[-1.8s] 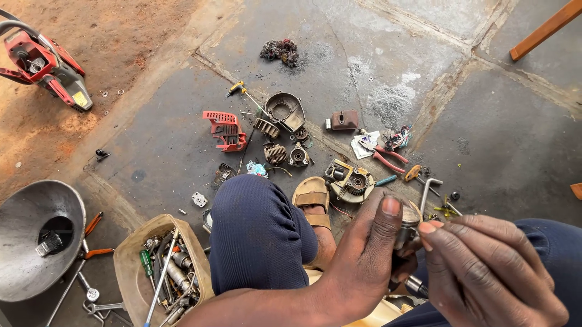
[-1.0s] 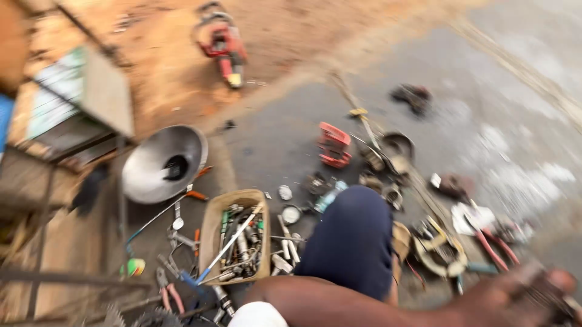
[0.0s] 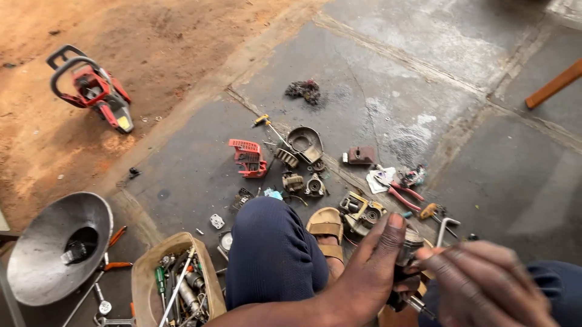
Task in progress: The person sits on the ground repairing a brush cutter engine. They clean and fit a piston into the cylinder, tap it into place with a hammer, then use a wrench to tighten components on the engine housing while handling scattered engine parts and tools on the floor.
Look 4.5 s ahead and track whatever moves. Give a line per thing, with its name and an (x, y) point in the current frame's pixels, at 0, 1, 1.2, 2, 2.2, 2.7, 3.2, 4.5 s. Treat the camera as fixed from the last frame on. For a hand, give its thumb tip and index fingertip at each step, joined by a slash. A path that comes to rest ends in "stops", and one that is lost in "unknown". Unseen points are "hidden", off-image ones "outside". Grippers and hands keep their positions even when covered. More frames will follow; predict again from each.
orange utility knife: hidden hidden hidden hidden hidden hidden (473, 252) (451, 251)
left hand: (398, 220)/(419, 242) (400, 223)/(425, 231) (401, 223)/(426, 233) (402, 231)/(417, 242) (404, 230)/(418, 237) (405, 231)/(419, 239) (404, 229)/(423, 238) (402, 226)/(422, 249)
right hand: (436, 271)/(429, 256) (422, 269)/(426, 263) (428, 265)/(430, 256) (427, 272)/(430, 261) (424, 274)/(424, 270) (434, 286)/(430, 269) (429, 280)/(425, 268) (449, 267)/(446, 254)

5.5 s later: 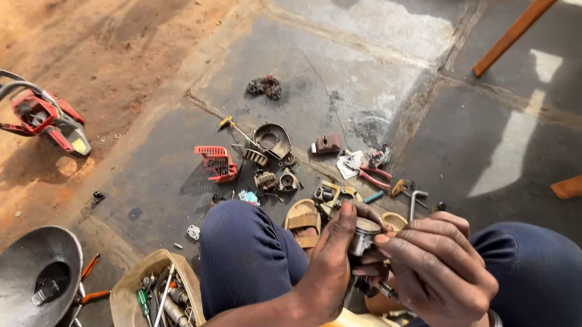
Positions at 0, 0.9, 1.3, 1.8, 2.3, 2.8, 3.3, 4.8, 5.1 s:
piston and crankshaft assembly: (364, 254) (369, 262) (365, 261) (363, 261) (361, 253) (371, 231) (359, 251) (358, 267) (357, 265)
orange utility knife: (391, 235) (431, 221) (431, 215) (420, 215) (424, 212) (411, 214) (418, 229) (425, 219) (424, 218)
left hand: (346, 208)/(378, 227) (350, 207)/(383, 236) (354, 202)/(386, 241) (349, 201)/(383, 240) (343, 199)/(377, 230) (384, 250)/(384, 205) (397, 272)/(378, 223) (340, 201)/(381, 238) (336, 201)/(379, 237)
right hand: (390, 251)/(389, 238) (388, 278)/(381, 262) (388, 279)/(381, 262) (386, 273)/(378, 255) (403, 245)/(390, 235) (418, 216)/(424, 212) (428, 235)/(434, 222) (387, 251)/(375, 241) (390, 256)/(374, 244)

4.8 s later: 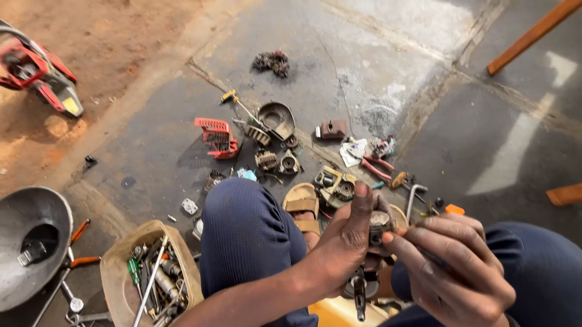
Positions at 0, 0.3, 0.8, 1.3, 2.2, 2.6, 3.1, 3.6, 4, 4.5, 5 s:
piston and crankshaft assembly: (371, 254) (370, 253) (377, 250) (376, 252) (378, 243) (377, 244) (380, 252) (377, 251) (380, 250) (386, 255) (384, 253)
orange utility knife: (450, 213) (449, 212) (457, 211) (433, 214) (420, 211) hidden hidden hidden (450, 210) (449, 207) (457, 212)
left hand: (360, 185)/(395, 228) (357, 185)/(392, 226) (363, 182)/(396, 224) (365, 179)/(397, 225) (362, 177)/(404, 214) (364, 183)/(398, 217) (370, 184)/(400, 202) (364, 184)/(399, 203) (370, 185)/(401, 201) (390, 195)/(416, 214) (401, 211)/(408, 227)
right hand: (403, 241)/(395, 230) (405, 247)/(393, 234) (399, 246)/(394, 238) (412, 240)/(408, 230) (410, 230)/(406, 223) (403, 234)/(401, 224) (404, 225)/(404, 216) (402, 230)/(402, 218) (396, 247)/(396, 234) (418, 231)/(414, 225) (443, 240)/(428, 239)

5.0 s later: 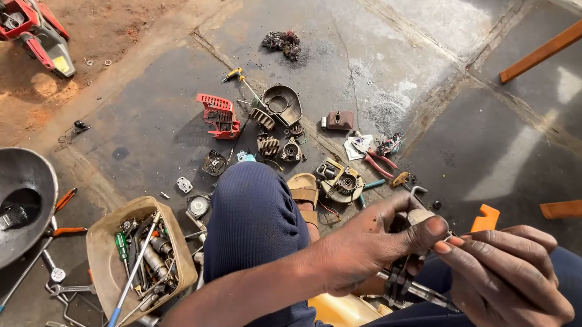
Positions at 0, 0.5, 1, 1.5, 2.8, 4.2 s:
piston and crankshaft assembly: (405, 259) (410, 263) (418, 259) (407, 241) (417, 246) (413, 229)
orange utility knife: (482, 223) (466, 232) (465, 247) hidden hidden hidden
left hand: (432, 218)/(430, 234) (441, 225)/(426, 241) (417, 200)/(433, 246) (400, 204)/(417, 236) (417, 214)/(433, 228) (407, 211)/(405, 216)
right hand: (461, 250)/(449, 248) (442, 258)/(452, 249) (442, 258)/(449, 248) (418, 256)/(430, 247) (416, 265)/(427, 254) (424, 254)/(430, 240)

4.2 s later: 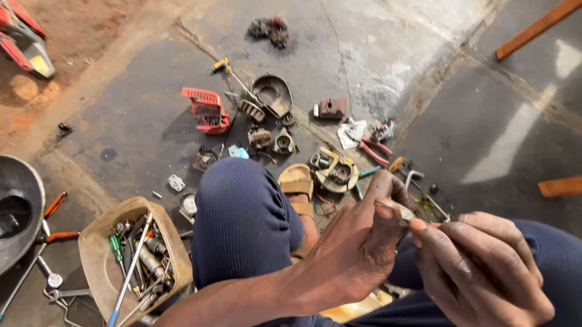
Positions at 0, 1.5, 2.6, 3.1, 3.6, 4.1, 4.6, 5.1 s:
piston and crankshaft assembly: (400, 223) (393, 256) hidden (398, 276) (391, 133) (335, 149) (339, 165) (334, 175)
orange utility knife: hidden (442, 229) hidden (454, 216) (424, 199) (409, 191) stops
multicoloured wad of cleaning threads: (382, 130) (382, 130) (382, 130) (382, 130) (382, 130) (393, 135) (355, 147) (350, 152)
left hand: (390, 205)/(394, 207) (382, 174)/(416, 229) (383, 231)/(424, 271) (403, 212)/(414, 288) (431, 107)/(406, 136) (335, 126)/(341, 145) (324, 138)/(342, 152) (323, 148)/(334, 158)
right hand: (416, 245)/(421, 231) (402, 265)/(414, 258) unknown

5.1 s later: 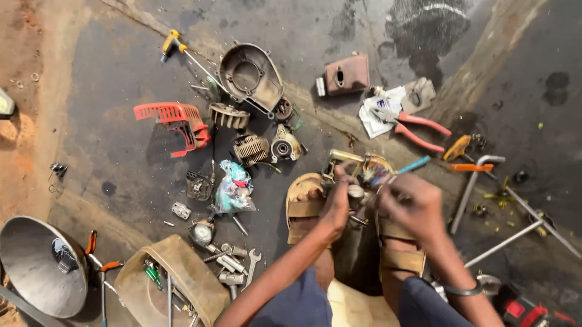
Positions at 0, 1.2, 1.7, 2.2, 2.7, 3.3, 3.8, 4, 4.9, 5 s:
piston and crankshaft assembly: (356, 202) (358, 215) (390, 219) (385, 234) (403, 216) (414, 226) (415, 223) (401, 211) (371, 221) (364, 215)
multicoloured wad of cleaning threads: (376, 177) (356, 202) (281, 215) (383, 216) (277, 168) (277, 180) stops
left hand: (334, 171)/(355, 164) (356, 216)/(348, 192) (274, 191)/(283, 207) (367, 231)/(378, 211) (283, 172)/(271, 163) (349, 183)/(332, 144) (347, 180)/(332, 144) (363, 206)/(352, 162) (376, 243)/(376, 205) (377, 229)/(373, 205)
right hand: (384, 194)/(382, 186) (348, 237)/(347, 223) (395, 237)/(379, 222) (391, 232)/(376, 232) (410, 227)/(404, 223) (425, 239)/(404, 228) (435, 235)/(409, 227) (416, 222)/(400, 214) (414, 233)/(394, 225) (408, 228)/(395, 211)

